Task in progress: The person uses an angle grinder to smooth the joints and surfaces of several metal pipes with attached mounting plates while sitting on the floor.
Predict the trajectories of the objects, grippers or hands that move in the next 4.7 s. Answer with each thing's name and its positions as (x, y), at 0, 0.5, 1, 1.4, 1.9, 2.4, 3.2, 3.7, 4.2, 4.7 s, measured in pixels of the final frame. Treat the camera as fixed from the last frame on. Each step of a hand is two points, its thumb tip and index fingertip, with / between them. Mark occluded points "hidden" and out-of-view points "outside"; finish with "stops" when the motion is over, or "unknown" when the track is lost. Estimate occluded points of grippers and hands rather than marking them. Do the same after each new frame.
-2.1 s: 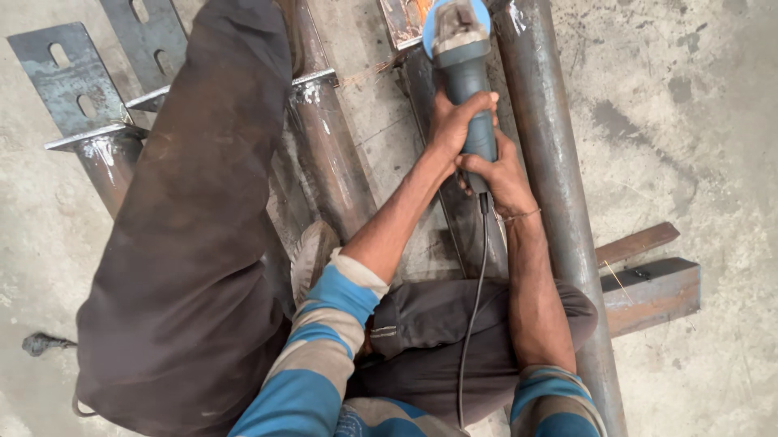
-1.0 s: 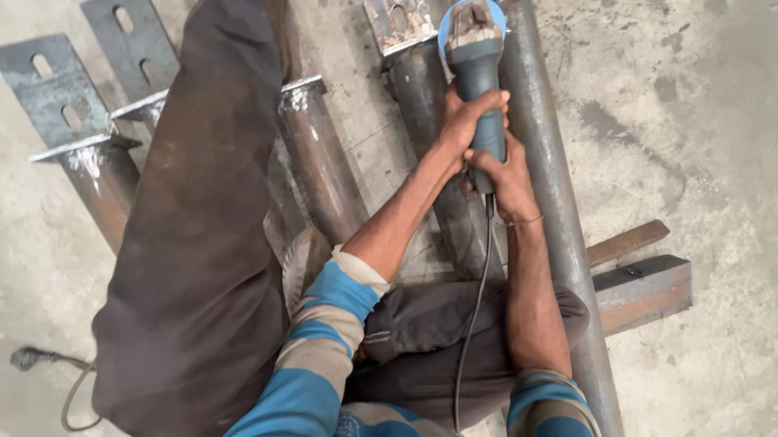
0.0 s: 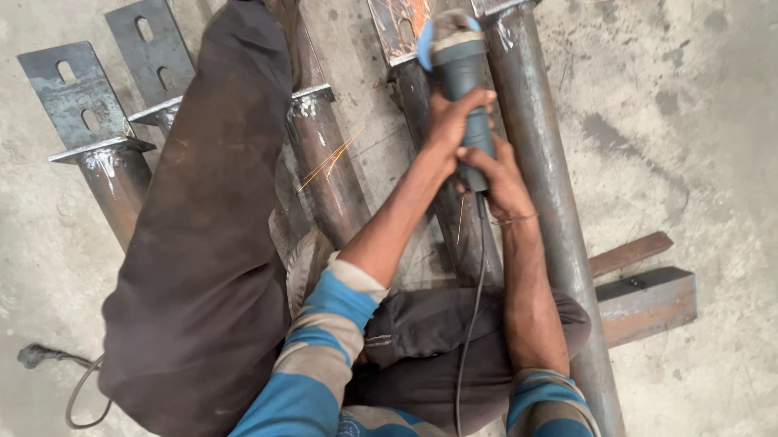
teal angle grinder with blue disc: (463, 85) (458, 92) (474, 89) (478, 90) (477, 86) (483, 77) (443, 94) (452, 117) (443, 115) (441, 115)
left hand: (493, 95)/(486, 97) (487, 101)/(479, 98) (497, 104)/(484, 93) (502, 104)/(487, 84) (498, 95)/(480, 87) (505, 83)/(499, 85) (470, 98)/(463, 95) (477, 125)/(480, 125) (470, 119)/(477, 120) (475, 119)/(474, 120)
right hand: (463, 148)/(459, 139) (456, 163)/(457, 140) (460, 165)/(466, 142) (460, 165)/(464, 143) (464, 154)/(465, 138) (470, 143)/(471, 130) (445, 169)/(447, 144) (459, 185)/(463, 154) (458, 181)/(468, 147) (457, 184)/(462, 155)

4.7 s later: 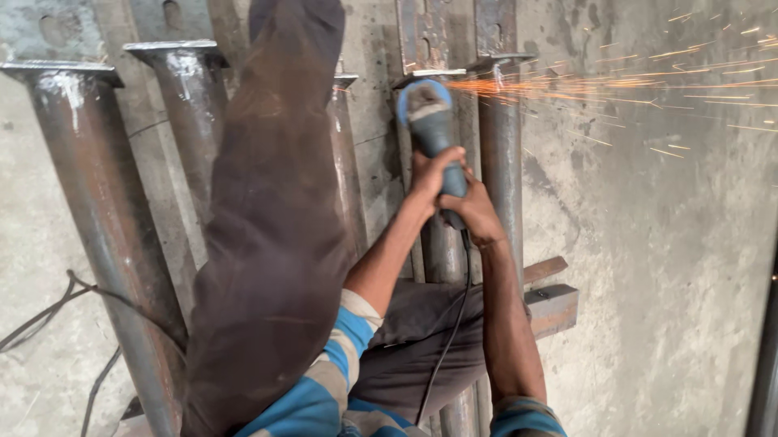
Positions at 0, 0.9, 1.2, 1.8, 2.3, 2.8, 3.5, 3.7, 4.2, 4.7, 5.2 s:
teal angle grinder with blue disc: (435, 141) (444, 138) (453, 141) (443, 141) (450, 142) (451, 146) (430, 157) (436, 155) (460, 145) (479, 144) (478, 149)
left hand: (464, 151)/(458, 152) (465, 149)/(463, 154) (481, 156)/(473, 156) (464, 152)/(454, 155) (469, 156)/(452, 144) (465, 165)/(455, 163) (448, 167)/(444, 170) (453, 170)/(449, 172) (476, 157)/(463, 156) (492, 147)/(479, 150) (487, 146)/(475, 151)
right hand: (441, 200)/(442, 178) (444, 201)/(449, 175) (452, 198)/(452, 182) (439, 198)/(435, 184) (444, 190)/(440, 179) (446, 190)/(442, 172) (426, 215)/(433, 187) (427, 216)/(433, 189) (449, 190)/(445, 179) (484, 170)/(465, 170) (486, 167)/(468, 164)

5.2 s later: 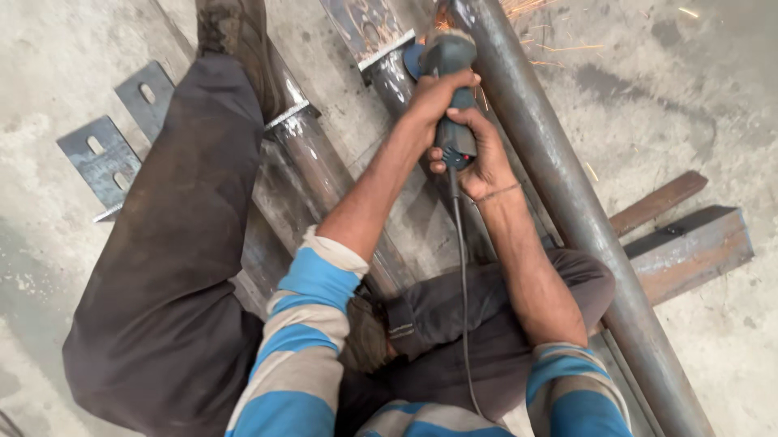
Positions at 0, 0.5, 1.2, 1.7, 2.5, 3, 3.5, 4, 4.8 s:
teal angle grinder with blue disc: (452, 91) (452, 95) (433, 96) (428, 100) (450, 84) (425, 104) (400, 75) (381, 97) (406, 118)
left hand: (473, 75)/(468, 88) (475, 81)/(471, 91) (450, 91)/(446, 103) (450, 100)/(441, 105) (471, 68)/(469, 73) (445, 113)/(435, 110) (433, 85)/(434, 85) (410, 97)/(411, 102) (434, 114)/(421, 107)
right hand: (453, 114)/(440, 119) (455, 123)/(440, 128) (436, 133)/(424, 137) (429, 148)/(421, 151) (450, 110)/(438, 115) (421, 174)/(423, 140) (410, 157)/(413, 119) (393, 161)/(396, 128) (410, 176)/(410, 162)

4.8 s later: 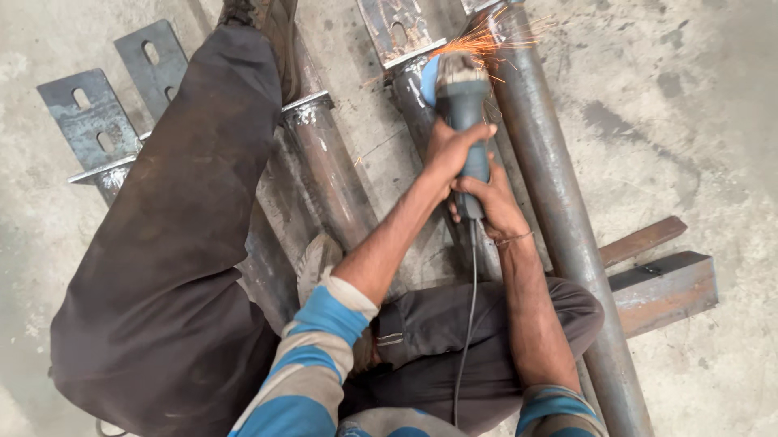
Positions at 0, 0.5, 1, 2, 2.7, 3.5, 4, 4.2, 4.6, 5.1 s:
teal angle grinder with blue disc: (463, 124) (469, 121) (475, 127) (458, 132) (460, 123) (507, 111) (461, 130) (493, 118) (483, 121) (470, 116)
left hand: (492, 126)/(475, 117) (496, 127)/(478, 119) (499, 147)/(486, 137) (477, 136)/(484, 135) (481, 129)/(487, 129) (531, 112)/(525, 121) (483, 129)/(487, 132) (520, 123)/(518, 130) (507, 122)/(506, 124) (496, 125)/(494, 127)
right hand: (456, 180)/(455, 167) (463, 181)/(464, 166) (467, 200)/(474, 172) (469, 198)/(485, 157) (479, 196)/(488, 154) (495, 181)/(504, 153) (477, 194)/(490, 152) (490, 187)/(495, 163) (489, 172)/(484, 163) (474, 174)/(484, 144)

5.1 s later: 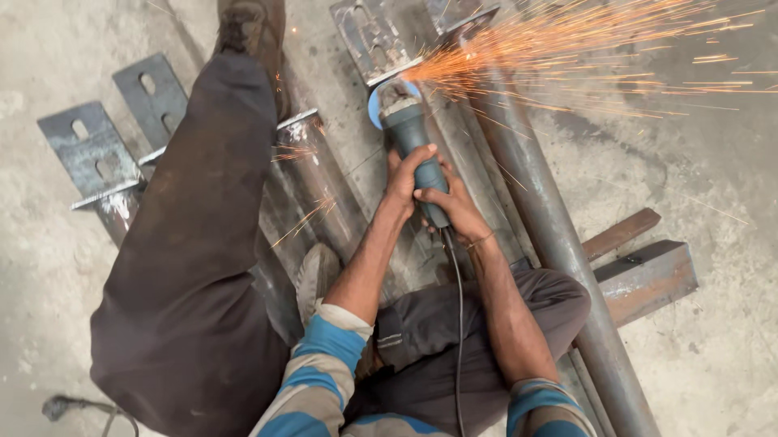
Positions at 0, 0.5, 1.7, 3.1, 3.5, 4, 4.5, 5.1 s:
teal angle grinder with blue disc: (411, 141) (471, 123) (464, 130) (449, 138) (447, 144) (422, 146) (414, 149) (451, 138)
left hand: (434, 147)/(434, 149) (489, 113)/(481, 126) (481, 129)/(469, 137) (472, 145)/(459, 141) (468, 144)/(455, 138) (448, 147)/(452, 151) (431, 158)/(439, 155) (475, 140)/(474, 143)
right hand: (420, 192)/(427, 165) (486, 139)/(467, 149) (459, 165)/(444, 167) (441, 196)/(441, 188) (442, 202)/(442, 193) (445, 206)/(452, 169) (436, 215)/(452, 171) (458, 199)/(465, 173)

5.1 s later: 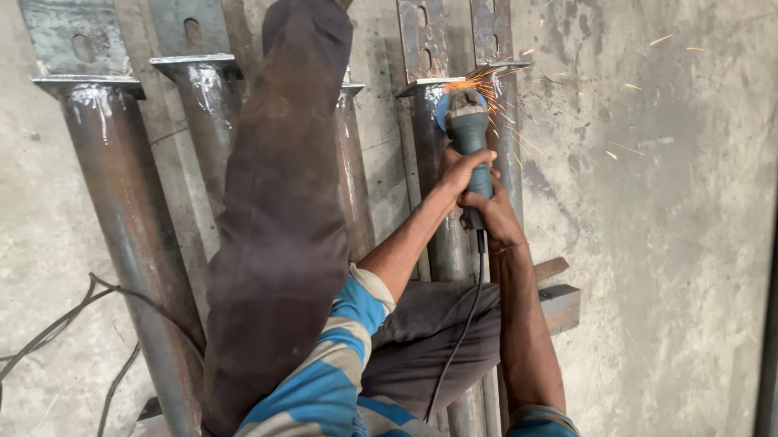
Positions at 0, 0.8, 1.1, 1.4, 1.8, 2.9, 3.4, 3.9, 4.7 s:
teal angle grinder with blue disc: (469, 146) (495, 144) (496, 144) (494, 148) (471, 191) (456, 164) (457, 158) (469, 155) (424, 172)
left hand: (491, 154)/(484, 156) (512, 147)/(503, 152) (507, 143)/(494, 149) (509, 149)/(489, 151) (483, 195)/(470, 186) (475, 175)/(469, 179) (475, 169)/(467, 172) (489, 163)/(478, 160) (442, 180)/(441, 185)
right hand: (463, 200)/(468, 181) (491, 177)/(488, 174) (502, 164)/(490, 172) (501, 165)/(488, 170) (463, 219)/(451, 223) (447, 206)/(447, 193) (445, 201)/(445, 190) (458, 188)/(451, 191) (425, 228)/(442, 197)

